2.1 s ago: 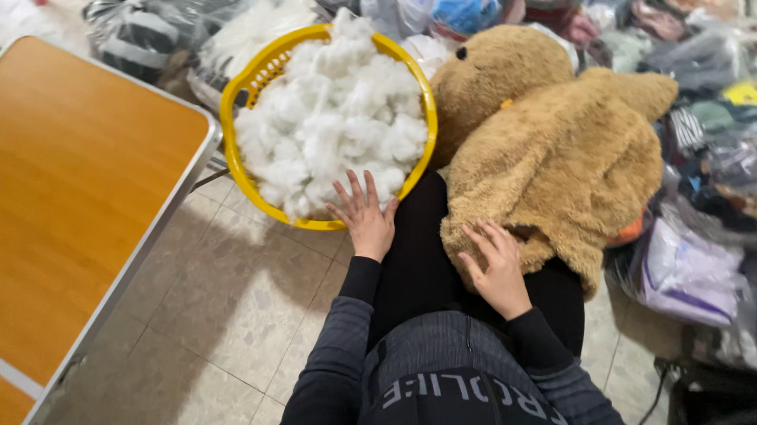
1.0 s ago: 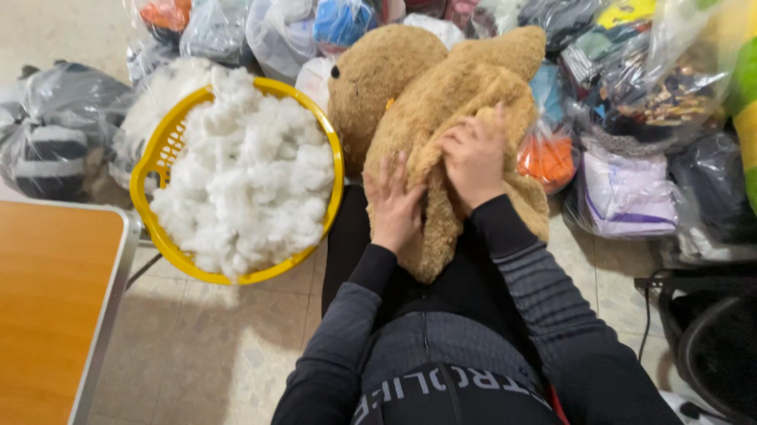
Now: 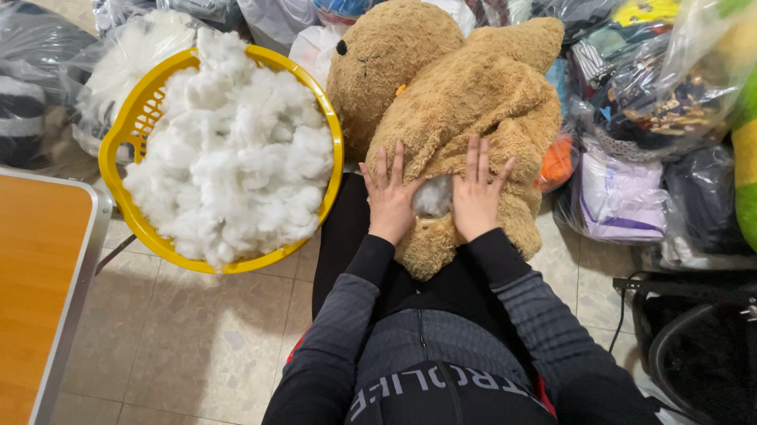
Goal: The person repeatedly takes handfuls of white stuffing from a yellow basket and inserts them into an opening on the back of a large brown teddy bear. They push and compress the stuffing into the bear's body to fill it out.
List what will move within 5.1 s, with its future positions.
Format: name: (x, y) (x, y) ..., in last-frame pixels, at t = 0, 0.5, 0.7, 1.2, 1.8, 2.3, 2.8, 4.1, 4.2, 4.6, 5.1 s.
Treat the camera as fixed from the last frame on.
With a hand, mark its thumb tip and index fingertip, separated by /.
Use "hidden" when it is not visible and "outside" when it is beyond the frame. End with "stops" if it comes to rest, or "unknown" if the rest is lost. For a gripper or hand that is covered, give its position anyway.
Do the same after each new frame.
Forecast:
large brown teddy bear: (455, 124) (450, 132) (449, 131) (457, 135) (465, 132) (473, 133) (474, 132) (451, 139) stops
small white stuffing clump: (433, 196) (432, 205) (436, 210) (445, 234) (443, 226) (454, 248) (452, 247) hidden hidden hidden hidden
left hand: (409, 196)/(423, 184) (427, 205)/(416, 205) (424, 210)/(415, 213) (431, 242)/(424, 241) (430, 231)/(426, 225) (424, 246)/(428, 237) (451, 253)/(446, 219) (256, 249)/(220, 242) (269, 240)/(229, 231) (275, 227)/(226, 208) (292, 241)/(257, 220)
right hand: (454, 201)/(458, 187) (454, 196)/(458, 201) (456, 204)/(461, 211) (462, 251)/(456, 247) (454, 227)/(451, 212) (460, 245)/(460, 241) (448, 250)/(461, 220) (300, 265)/(274, 236) (300, 262)/(278, 232) (320, 240)/(294, 223) (301, 245)/(305, 219)

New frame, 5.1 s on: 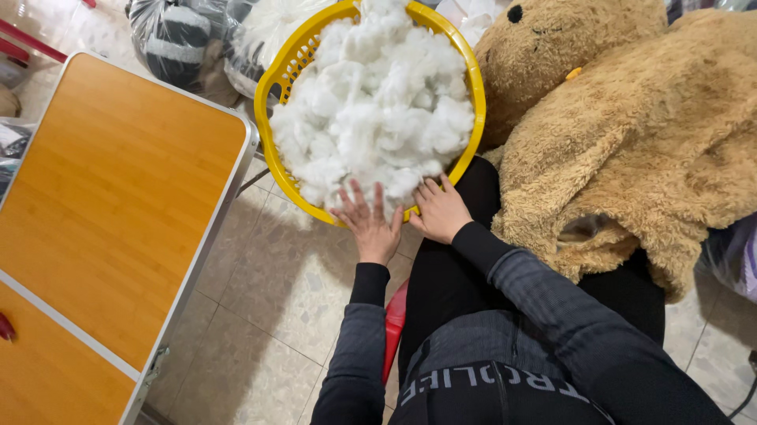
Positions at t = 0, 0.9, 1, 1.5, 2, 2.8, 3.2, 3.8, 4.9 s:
large brown teddy bear: (620, 132) (620, 132) (620, 132) (620, 132) (631, 137) (643, 130) (637, 127) (633, 123) (646, 123)
larger white stuffing clump: hidden hidden hidden hidden hidden hidden (590, 200) (579, 197) (594, 229)
left hand: (403, 207)/(378, 179) (390, 224)/(389, 210) (394, 224)/(390, 208) (387, 215)/(385, 211) (481, 219)/(491, 205) (563, 219)/(578, 189) (557, 207)/(562, 176) (561, 210)/(570, 176) (560, 231)/(564, 228)
right hand: (410, 214)/(418, 188) (405, 216)/(412, 190) (405, 216)/(412, 189) (427, 224)/(422, 212) (544, 240)/(542, 230) (670, 205)/(667, 178) (621, 212)/(633, 190) (614, 205)/(615, 205) (610, 247)/(612, 241)

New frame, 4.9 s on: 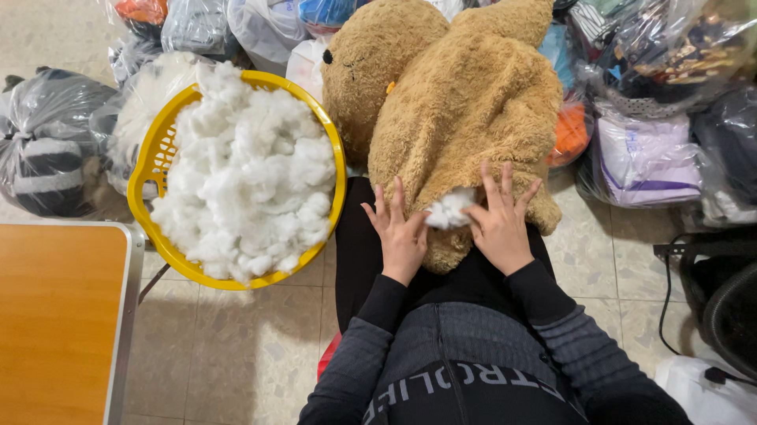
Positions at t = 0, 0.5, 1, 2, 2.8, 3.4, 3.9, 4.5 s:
larger white stuffing clump: (448, 211) (437, 193) (440, 210) (454, 214) (438, 222) (418, 226) (396, 217) (378, 206)
left hand: (426, 222)/(428, 219) (423, 196)/(421, 197) (421, 217)/(425, 218) (454, 252)/(439, 203) (412, 239)/(432, 219) (388, 244)/(402, 219) (378, 227)/(372, 210) (360, 221)/(350, 203)
right hand: (470, 220)/(468, 216) (461, 188)/(459, 182) (460, 212)/(453, 202) (463, 233)/(470, 194) (458, 234)/(452, 206) (427, 253)/(438, 203) (428, 234)/(422, 219) (420, 201)/(417, 191)

